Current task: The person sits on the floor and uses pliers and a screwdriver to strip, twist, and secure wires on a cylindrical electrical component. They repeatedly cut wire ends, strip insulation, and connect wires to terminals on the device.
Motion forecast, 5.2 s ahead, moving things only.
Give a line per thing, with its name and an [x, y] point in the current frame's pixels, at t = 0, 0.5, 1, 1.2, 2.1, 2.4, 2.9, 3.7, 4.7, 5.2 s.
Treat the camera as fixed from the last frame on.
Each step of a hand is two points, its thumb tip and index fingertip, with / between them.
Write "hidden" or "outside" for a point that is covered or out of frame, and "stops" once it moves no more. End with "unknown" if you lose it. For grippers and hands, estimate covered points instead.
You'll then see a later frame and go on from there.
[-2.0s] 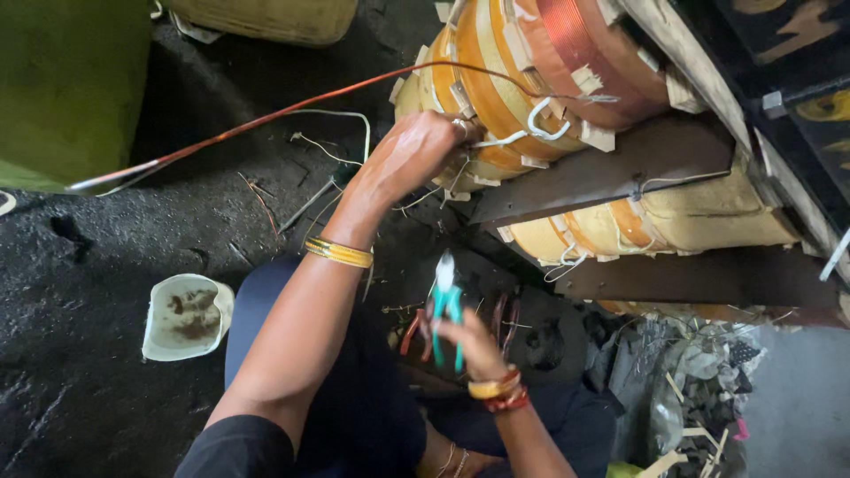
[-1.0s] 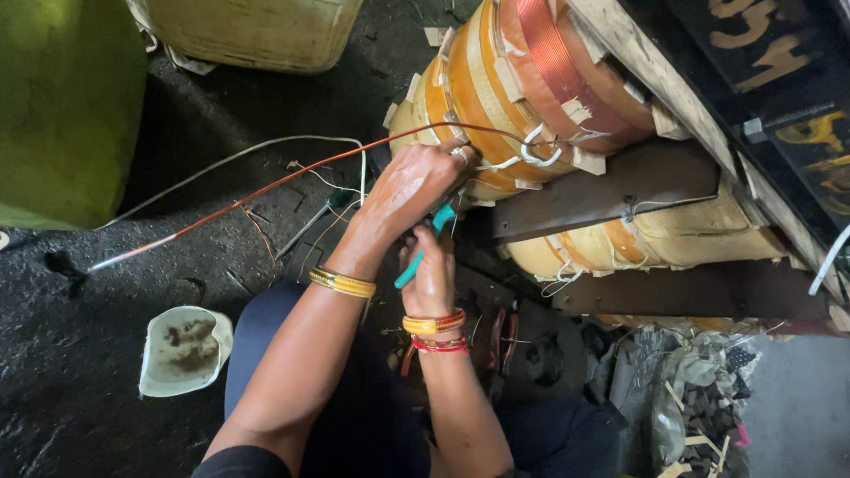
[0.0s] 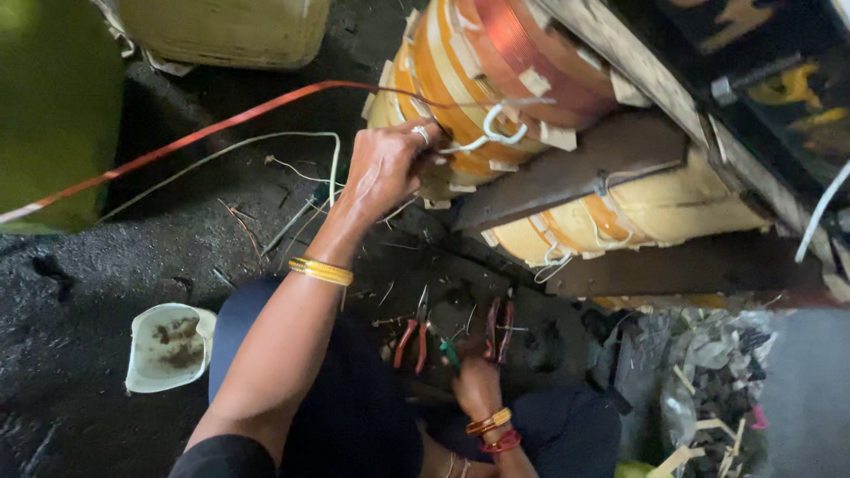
teal-handled cutting pliers: [448, 349] [475, 345] [464, 352] stops
small steel knife: hidden hidden hidden hidden [490, 327] [484, 268] [439, 180] [432, 198] [434, 213] [434, 221]
thin coil lead wire: [401, 208] [414, 224] [393, 196] [388, 197] [367, 199] [358, 199] stops
thin coil lead wire: [433, 215] [433, 215] [433, 215] [433, 215] [433, 215] [433, 215] [427, 207] [430, 216] [417, 233] [427, 227]
left hand: [429, 158]/[433, 142] [409, 172]/[394, 165] [368, 203]/[371, 197] [378, 213]/[392, 191] [406, 202]/[412, 176] [418, 196]/[414, 190] [418, 216]/[428, 195] [404, 224]/[410, 221] [378, 254]/[384, 265] [393, 264]/[389, 257]
right hand: [457, 372]/[454, 356] [460, 352]/[482, 342] [426, 404]/[423, 395] [429, 418]/[427, 403] [478, 348]/[477, 342] [478, 289]/[481, 274] [453, 202]/[454, 195] [450, 210]/[448, 204] [422, 255]/[418, 250] [446, 242]/[439, 244]

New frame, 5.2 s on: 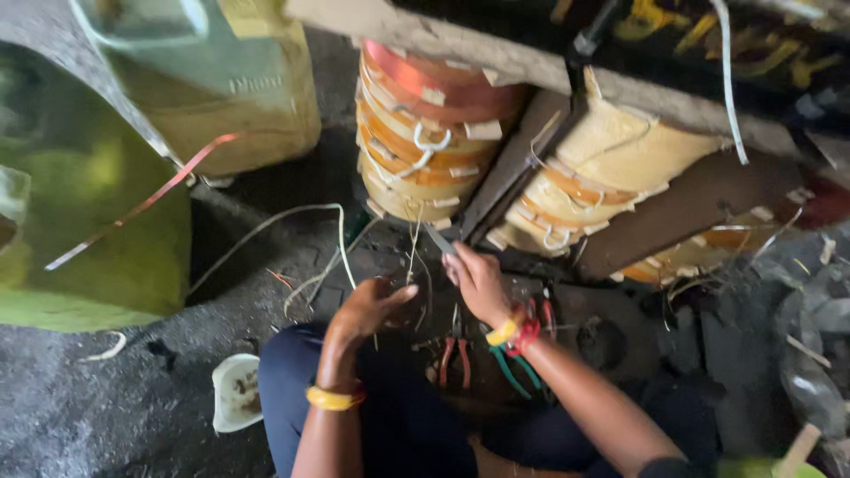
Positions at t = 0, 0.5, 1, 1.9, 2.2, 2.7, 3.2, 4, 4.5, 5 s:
teal-handled cutting pliers: [510, 361] [510, 361] [510, 361] [510, 361] [510, 361] [495, 344] [458, 341] [409, 289] [447, 341] [456, 379]
small steel knife: [442, 244] [428, 218] hidden hidden hidden [443, 376] stops
long white insulating sleeve: [300, 207] [300, 207] [300, 207] [300, 207] [300, 207] [300, 207] [300, 207] [300, 207] [296, 231] [373, 290]
thin coil lead wire: [356, 239] [356, 239] [389, 226] [389, 233] [383, 238] [394, 236] [395, 232] [394, 228] [384, 236] [384, 236]
thin coil lead wire: [413, 248] [402, 245] [405, 232] [405, 232] [405, 232] [407, 237] [404, 235] [401, 233] [402, 242] [402, 242]
left hand: [410, 292]/[408, 288] [395, 277]/[378, 267] [377, 270]/[380, 270] [365, 284]/[365, 280] [357, 287]/[359, 287] [384, 268]/[386, 260] [383, 278]/[380, 277] [389, 283]/[383, 281] [386, 295]/[374, 282] [401, 328]/[404, 300]
right hand: [452, 260]/[447, 263] [440, 234]/[441, 232] [402, 235]/[399, 223] [411, 259]/[407, 255] [433, 290]/[430, 285] [492, 367]/[504, 340] [456, 350]/[462, 354] [404, 304]/[400, 297] [437, 348]/[438, 350] [419, 406]/[410, 377]

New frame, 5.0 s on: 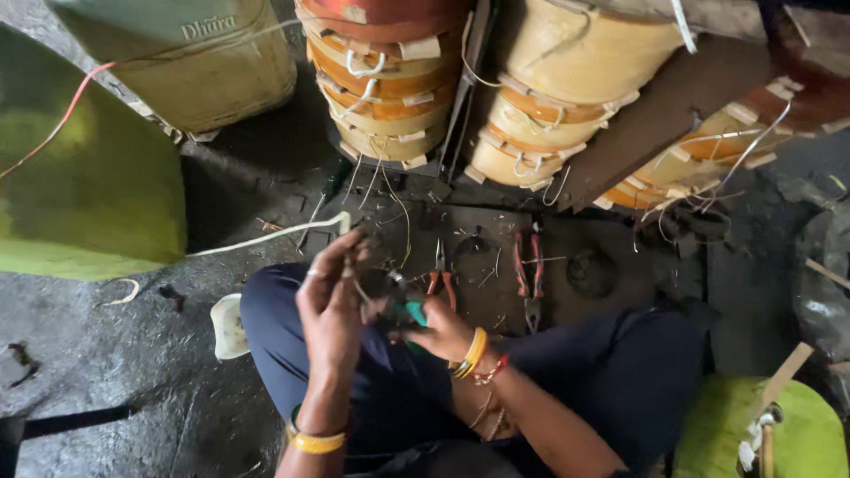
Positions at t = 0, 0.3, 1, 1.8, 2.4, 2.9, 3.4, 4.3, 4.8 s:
teal-handled cutting pliers: [412, 309] [456, 372] [555, 298] [505, 308] [497, 294] [502, 296] [494, 285] [487, 303] [465, 304]
long white insulating sleeve: [308, 226] [255, 381] [289, 416] [301, 404] [281, 378] [280, 381] [275, 379] [231, 399] [231, 399]
short white sleeve piece: hidden hidden hidden hidden hidden hidden hidden [475, 253] [518, 242]
short white sleeve piece: hidden hidden hidden hidden hidden hidden hidden [473, 184] [453, 287]
left hand: [351, 263]/[354, 237] [297, 399]/[299, 369] [446, 292]/[454, 296] [483, 285]/[480, 258] [486, 277]/[511, 261] [483, 284]/[511, 266] [473, 232]/[487, 199] [485, 226]/[489, 186] [484, 276]/[509, 274]
right hand: [383, 337]/[375, 311] [452, 364]/[440, 354] [519, 303]/[517, 289] [488, 320]/[485, 311] [497, 314]/[496, 303] [496, 314]/[495, 298] [492, 307]/[493, 303] [481, 318]/[484, 314] [525, 255]/[510, 244]

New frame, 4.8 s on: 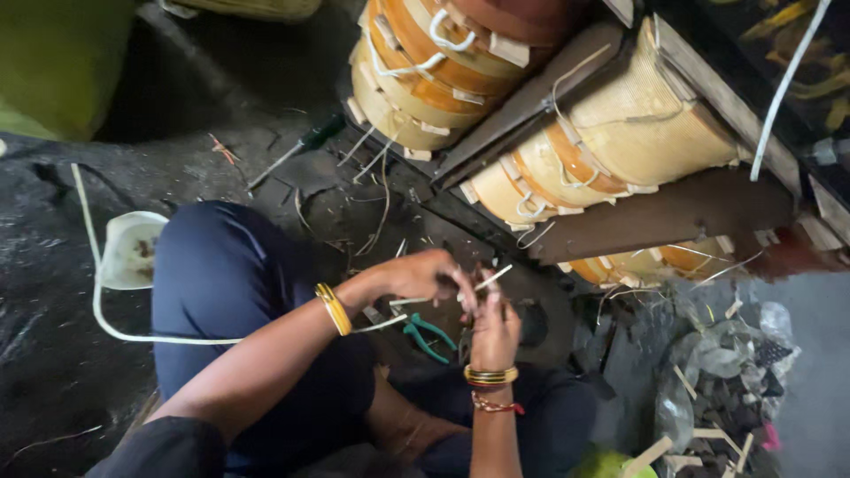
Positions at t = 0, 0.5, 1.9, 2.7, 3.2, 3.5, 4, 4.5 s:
short white sleeve piece: [489, 280] [390, 172] [347, 217] [350, 204] [377, 146] [374, 145] [381, 127] [382, 127]
thin coil lead wire: [356, 146] [356, 146] [370, 160] [373, 156] [380, 135] [380, 132] [385, 122] [385, 122]
left hand: [447, 301]/[472, 309] [315, 43]/[333, 31] [393, 121]/[388, 118] [393, 120]/[385, 117] [378, 108]/[373, 107] [388, 127]/[383, 123] [389, 126]/[381, 116] [389, 121]/[376, 116]
right hand: [489, 294]/[477, 277] [387, 180]/[386, 173] [355, 207]/[363, 186] [361, 189]/[364, 179] [383, 146]/[385, 137] [379, 145]/[381, 134] [366, 149]/[367, 143] [370, 153]/[371, 148]

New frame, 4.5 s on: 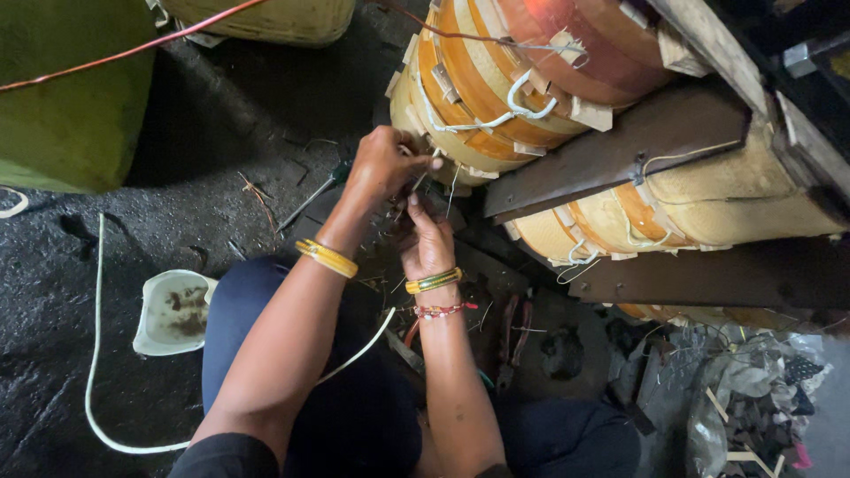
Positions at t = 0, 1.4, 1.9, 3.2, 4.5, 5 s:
short white sleeve piece: hidden [440, 297] [419, 288] [446, 224] [451, 185] [450, 184]
thin coil lead wire: [429, 165] [408, 202] [408, 202] [408, 202] hidden hidden
thin coil lead wire: [452, 190] [447, 217] [448, 219] [454, 191] [459, 189] hidden
left hand: [434, 164]/[418, 156] [438, 186]/[443, 188] [447, 192]/[454, 192] [456, 188]/[458, 178] [444, 172]/[428, 170] [456, 183]/[453, 181]
right hand: [414, 199]/[413, 191] [447, 259]/[445, 249] [430, 264]/[428, 253] [444, 211]/[448, 208] [445, 220]/[442, 208] [436, 216]/[434, 207]

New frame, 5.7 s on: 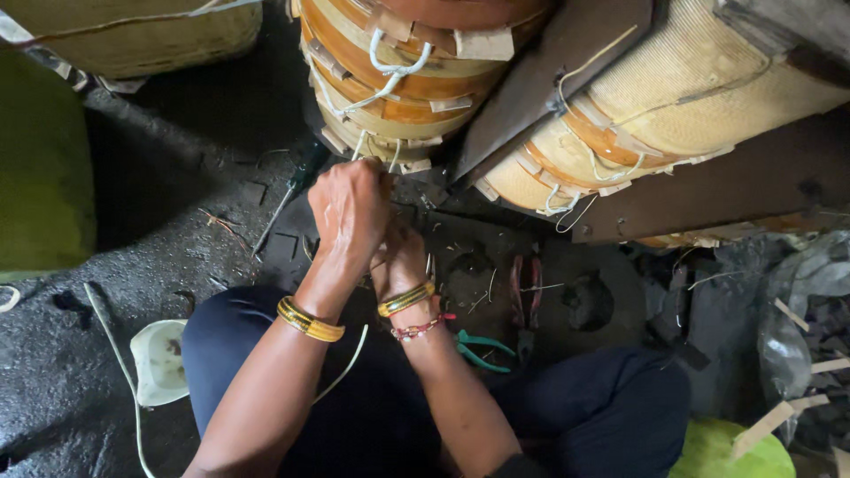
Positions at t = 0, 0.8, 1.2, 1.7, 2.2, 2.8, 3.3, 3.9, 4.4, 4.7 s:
short white sleeve piece: [394, 157] [388, 158] [384, 158] [389, 147] [390, 148] [385, 152] stops
left hand: [387, 181]/[375, 184] [387, 149]/[378, 145] [377, 189]/[365, 179] [382, 160]/[373, 153] [384, 162]/[375, 156] [338, 183]/[352, 178] [359, 165]/[369, 157] [350, 162]/[366, 149] [355, 157]/[364, 152] [352, 153]/[366, 147]
right hand: [387, 223]/[381, 218] [384, 212]/[368, 208] [370, 211]/[370, 200] [373, 213]/[372, 199] [380, 186]/[377, 177] [379, 177]/[375, 172] [372, 178]/[368, 172] [367, 167]/[360, 160] [372, 163]/[364, 157] [366, 171]/[365, 161]

